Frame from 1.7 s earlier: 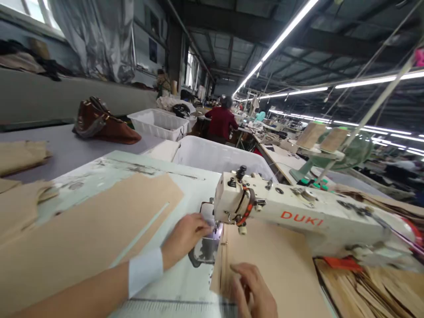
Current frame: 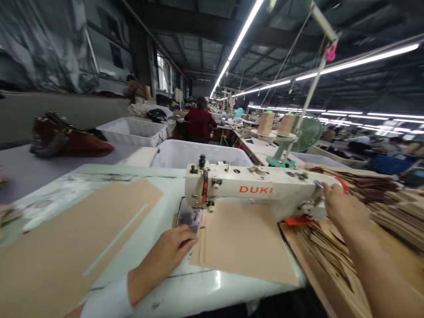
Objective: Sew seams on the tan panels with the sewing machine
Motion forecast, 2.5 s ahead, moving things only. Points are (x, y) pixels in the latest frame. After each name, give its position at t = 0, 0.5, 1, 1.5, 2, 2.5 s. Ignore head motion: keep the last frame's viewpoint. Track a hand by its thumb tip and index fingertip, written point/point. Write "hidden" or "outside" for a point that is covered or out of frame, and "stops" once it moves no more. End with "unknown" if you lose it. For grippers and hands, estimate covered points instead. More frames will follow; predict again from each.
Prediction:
pink-handled thread snips: (273, 214) (206, 244) (263, 210) (315, 180) (299, 198) (275, 224)
left hand: (194, 238)/(199, 245) (194, 238)/(198, 245) (192, 214)/(192, 221) (190, 216)/(191, 221) (190, 214)/(193, 218) (191, 214)/(192, 218)

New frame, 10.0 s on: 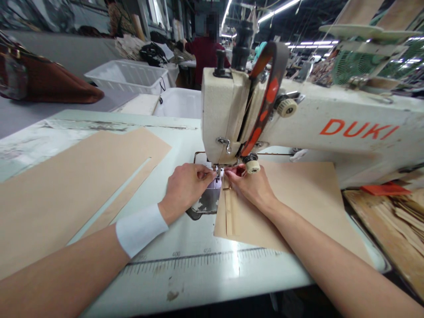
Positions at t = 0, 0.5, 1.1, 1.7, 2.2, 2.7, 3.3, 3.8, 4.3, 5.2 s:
right hand: (229, 172)/(230, 174) (225, 175)/(223, 175) (228, 172)/(228, 175) (222, 176)/(220, 177) (228, 172)/(229, 176) (231, 173)/(233, 176) (225, 176)/(219, 173) stops

